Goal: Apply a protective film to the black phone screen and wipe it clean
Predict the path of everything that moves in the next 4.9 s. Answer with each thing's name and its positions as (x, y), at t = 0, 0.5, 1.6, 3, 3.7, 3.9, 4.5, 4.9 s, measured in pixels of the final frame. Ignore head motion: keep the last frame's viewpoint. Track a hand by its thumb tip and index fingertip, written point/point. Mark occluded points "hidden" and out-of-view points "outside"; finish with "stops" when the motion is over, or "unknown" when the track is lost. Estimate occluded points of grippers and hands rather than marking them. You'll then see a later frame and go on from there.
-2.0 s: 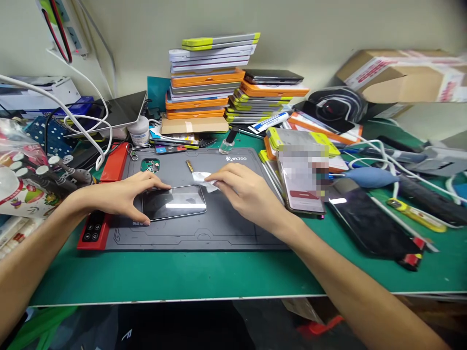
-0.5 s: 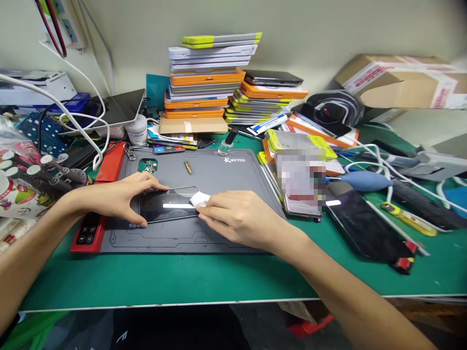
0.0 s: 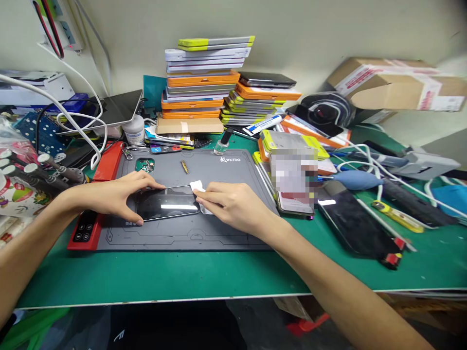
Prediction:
white wiping cloth: (198, 192) (193, 191) (191, 184) (191, 205) (171, 201) (155, 206) (140, 221) (139, 219)
left hand: (145, 222)/(164, 190) (143, 224)/(164, 191) (142, 224)/(162, 191) (149, 210)/(163, 191) (147, 183)/(158, 184) (143, 171)/(154, 174) (138, 161)/(150, 176) (140, 160)/(151, 174)
right hand: (200, 198)/(194, 197) (197, 201)/(188, 197) (196, 195)/(189, 194) (195, 222)/(191, 226) (184, 218)/(172, 217) (166, 224)/(152, 217) (141, 220)/(134, 217) (137, 218)/(133, 218)

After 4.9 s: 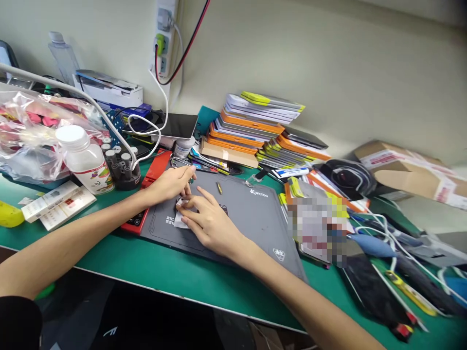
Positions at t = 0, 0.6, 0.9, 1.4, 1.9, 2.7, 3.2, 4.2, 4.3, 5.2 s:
white wiping cloth: (181, 216) (220, 217) (225, 222) (218, 207) (228, 219) (190, 213) (224, 211) (219, 206) (213, 208) (182, 202)
left hand: (196, 166)/(195, 181) (198, 168)/(196, 182) (200, 168)/(197, 181) (200, 169)/(195, 182) (197, 168)/(194, 183) (198, 186)/(194, 181) (196, 176)/(192, 187) (199, 179)/(187, 188) (199, 177)/(186, 187) (198, 173)/(195, 175)
right hand: (182, 215)/(173, 213) (228, 224)/(214, 215) (232, 226)/(217, 214) (219, 206)/(208, 205) (231, 229)/(219, 214) (193, 224)/(183, 215) (227, 207)/(218, 213) (221, 208)/(213, 208) (216, 211)/(206, 207) (183, 220)/(172, 204)

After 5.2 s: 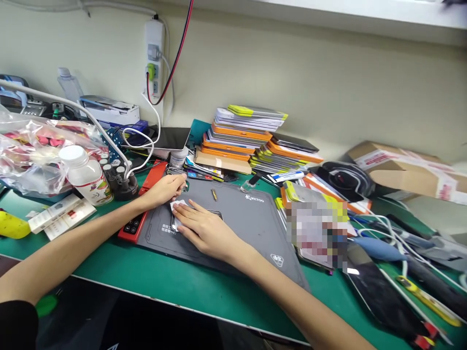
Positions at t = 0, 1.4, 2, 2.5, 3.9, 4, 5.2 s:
white wiping cloth: (177, 210) (179, 209) (220, 211) (225, 215) (231, 229) (231, 231) (254, 202)
black smartphone: (196, 222) (196, 222) (196, 222) (201, 218) (203, 218) stops
left hand: (193, 181)/(191, 184) (193, 175)/(180, 190) (193, 178)/(179, 190) (198, 207)/(181, 208) (198, 210)/(182, 214) (196, 209)/(181, 213) (185, 193)/(181, 197)
right hand: (178, 227)/(168, 213) (172, 237)/(172, 208) (223, 226)/(210, 211) (234, 230)/(216, 227) (226, 232)/(223, 224) (225, 233)/(222, 224) (257, 207)/(248, 200)

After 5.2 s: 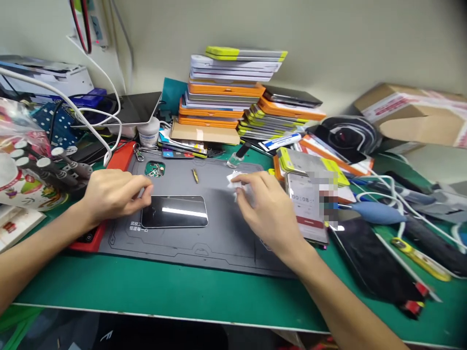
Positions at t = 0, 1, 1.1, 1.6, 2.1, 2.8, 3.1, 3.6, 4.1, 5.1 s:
white wiping cloth: (235, 183) (246, 185) stops
black smartphone: (174, 212) (186, 210) (185, 209) stops
left hand: (146, 185)/(144, 191) (164, 221)/(167, 211) (163, 219)/(168, 211) (166, 224)/(169, 209) (168, 225)/(171, 207) stops
right hand: (240, 188)/(229, 181) (207, 222)/(199, 205) (208, 219)/(198, 206) (210, 222)/(202, 217) (215, 223)/(202, 220) (215, 227)/(204, 225) (215, 226)/(207, 223) stops

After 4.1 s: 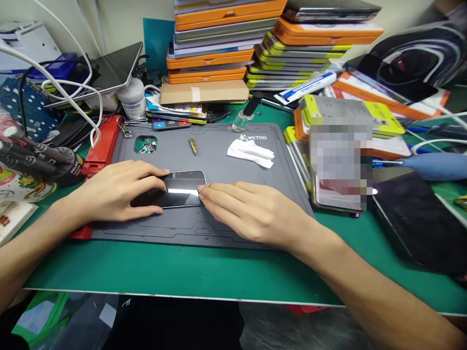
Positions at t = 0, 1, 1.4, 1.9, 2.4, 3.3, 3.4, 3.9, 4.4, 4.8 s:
right hand: (212, 204)/(204, 200) (212, 204)/(204, 201) (213, 199)/(200, 190) (210, 196)/(203, 170) (211, 197)/(199, 174) (211, 195)/(200, 175) (211, 195)/(201, 175) (213, 196)/(198, 177) (204, 199)/(200, 169) (204, 199)/(201, 152)

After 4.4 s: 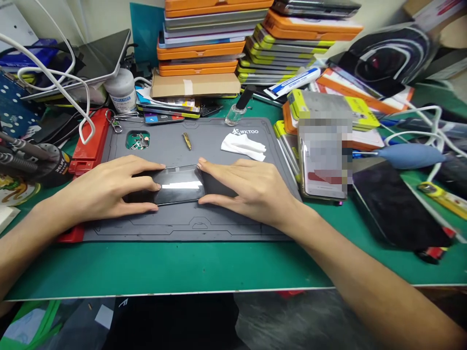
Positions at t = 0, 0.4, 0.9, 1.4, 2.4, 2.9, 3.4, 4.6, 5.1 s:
right hand: (201, 195)/(196, 164) (200, 194)/(196, 147) (199, 196)/(194, 146) (197, 196)/(189, 166) (198, 196)/(191, 169) stops

